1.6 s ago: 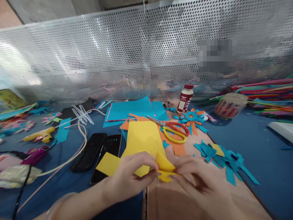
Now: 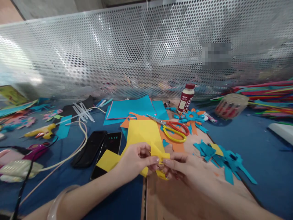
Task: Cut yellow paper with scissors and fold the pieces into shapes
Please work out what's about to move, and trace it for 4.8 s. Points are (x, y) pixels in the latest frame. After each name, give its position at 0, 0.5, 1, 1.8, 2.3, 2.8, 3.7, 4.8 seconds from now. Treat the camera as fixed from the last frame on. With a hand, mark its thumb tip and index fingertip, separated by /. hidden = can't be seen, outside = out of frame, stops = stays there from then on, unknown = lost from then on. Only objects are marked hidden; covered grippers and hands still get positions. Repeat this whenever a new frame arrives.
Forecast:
yellow paper square: (159, 155) (158, 160) (161, 159) (164, 162) (163, 163) (162, 162) (161, 161) (161, 159)
left hand: (163, 159)/(155, 157) (161, 163)/(157, 153) (159, 157)/(155, 159) (160, 160)/(157, 163) (161, 162)/(158, 166) (162, 163)/(159, 166) (163, 161)/(158, 163) (159, 159)/(160, 151)
right hand: (164, 159)/(165, 168) (162, 163)/(167, 174) (172, 149)/(168, 158) (170, 152)/(169, 160) (167, 157)/(169, 169) (163, 165)/(168, 176) (169, 157)/(165, 151) (169, 158)/(163, 149)

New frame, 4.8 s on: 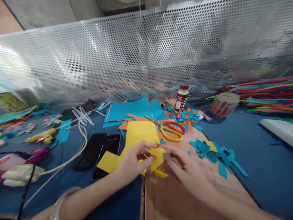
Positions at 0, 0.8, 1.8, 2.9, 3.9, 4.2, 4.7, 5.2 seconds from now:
yellow paper square: (157, 157) (159, 154) (158, 156) (161, 164) (156, 155) (157, 154) (150, 146) (150, 147)
red and yellow scissors: (167, 127) (167, 127) (167, 127) (167, 127) (167, 127) (167, 127) (163, 132) (159, 137)
left hand: (156, 157)/(157, 150) (155, 157)/(156, 152) (155, 157)/(157, 154) (156, 156)/(156, 161) (154, 152)/(152, 152) (155, 156)/(153, 157) (149, 145)/(150, 141) (150, 145)/(150, 147)
right hand: (165, 156)/(159, 147) (167, 157)/(164, 152) (166, 156)/(163, 157) (163, 156)/(163, 163) (162, 153)/(158, 155) (160, 153)/(158, 145) unknown

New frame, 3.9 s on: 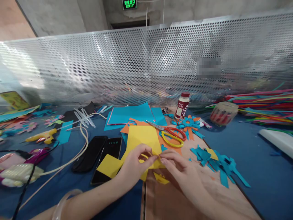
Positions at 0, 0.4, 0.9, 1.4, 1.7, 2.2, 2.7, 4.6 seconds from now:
yellow paper square: (157, 160) (158, 159) (152, 151) (153, 152) (154, 160) (158, 168) (157, 168) (161, 116)
red and yellow scissors: (167, 133) (167, 133) (164, 137) (160, 142) (157, 146) (164, 143) (167, 139) (183, 158)
left hand: (156, 156)/(154, 156) (157, 161)/(154, 162) (151, 149)/(152, 145) (152, 149)/(152, 152) (153, 156)/(157, 161) (154, 168)/(159, 169) (153, 167)/(155, 168) (161, 118)/(160, 105)
right hand: (164, 157)/(160, 160) (162, 158)/(159, 150) unknown

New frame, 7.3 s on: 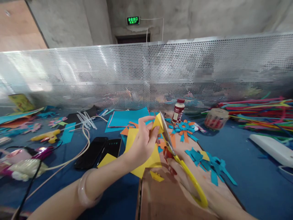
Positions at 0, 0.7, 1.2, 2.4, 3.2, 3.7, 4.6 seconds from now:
yellow paper square: (157, 123) (158, 124) (157, 124) (157, 125) (157, 125) (157, 126) (156, 130)
left hand: (158, 128)/(156, 122) (158, 128)/(156, 122) (158, 128)/(156, 122) (158, 129)/(156, 123) (157, 129)/(156, 123) (157, 126)/(154, 123) (155, 124)/(154, 128)
right hand: (167, 158)/(170, 162) (169, 155)/(171, 163) (168, 157)/(170, 163) (169, 157)/(170, 166) (168, 159)/(171, 166) (167, 158)/(169, 166) (166, 159)/(169, 168)

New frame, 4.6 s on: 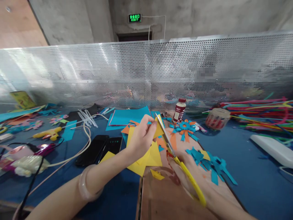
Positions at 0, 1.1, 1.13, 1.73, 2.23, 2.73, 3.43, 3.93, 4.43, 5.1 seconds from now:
yellow paper square: (157, 128) (156, 129) (156, 129) (144, 127) (133, 136) (137, 143) (138, 144) (136, 147) (145, 148) (150, 147)
red and yellow scissors: (174, 157) (173, 157) (173, 158) (172, 140) (154, 135) stops
L-shaped yellow paper offcut: hidden hidden hidden (155, 161) (155, 161) (155, 161) (157, 162) (192, 157) (196, 157) (196, 157)
left hand: (156, 123)/(155, 127) (156, 121)/(155, 127) (156, 121)/(155, 127) (144, 119)/(144, 123) (135, 129)/(135, 133) (139, 135)/(139, 139) (141, 138)/(140, 141) (141, 138)/(140, 138) (146, 145)/(148, 140) (148, 147)/(147, 149)
right hand: (167, 157)/(170, 167) (169, 158)/(171, 166) (168, 158)/(171, 166) (173, 141)/(175, 146) (158, 135)/(160, 134) unknown

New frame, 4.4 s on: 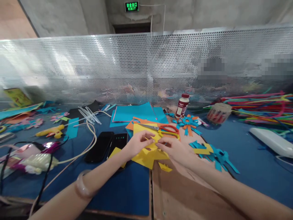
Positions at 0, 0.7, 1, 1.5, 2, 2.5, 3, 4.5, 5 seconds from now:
yellow paper square: (153, 143) (158, 143) (159, 145) (158, 146) stops
left hand: (155, 140)/(155, 136) (157, 142)/(156, 144) (158, 144)/(155, 146) (156, 141)/(156, 145) (158, 142)/(158, 147) (156, 143)/(157, 148) (156, 140)/(158, 145) (159, 145)/(162, 146) (158, 145)/(157, 147)
right hand: (158, 143)/(157, 148) (163, 143)/(166, 148) (163, 145)/(163, 147) (166, 147)/(160, 142) (165, 147)/(161, 146) (165, 148)/(161, 144) (164, 153)/(156, 146) (167, 148)/(162, 147) (165, 150)/(159, 143)

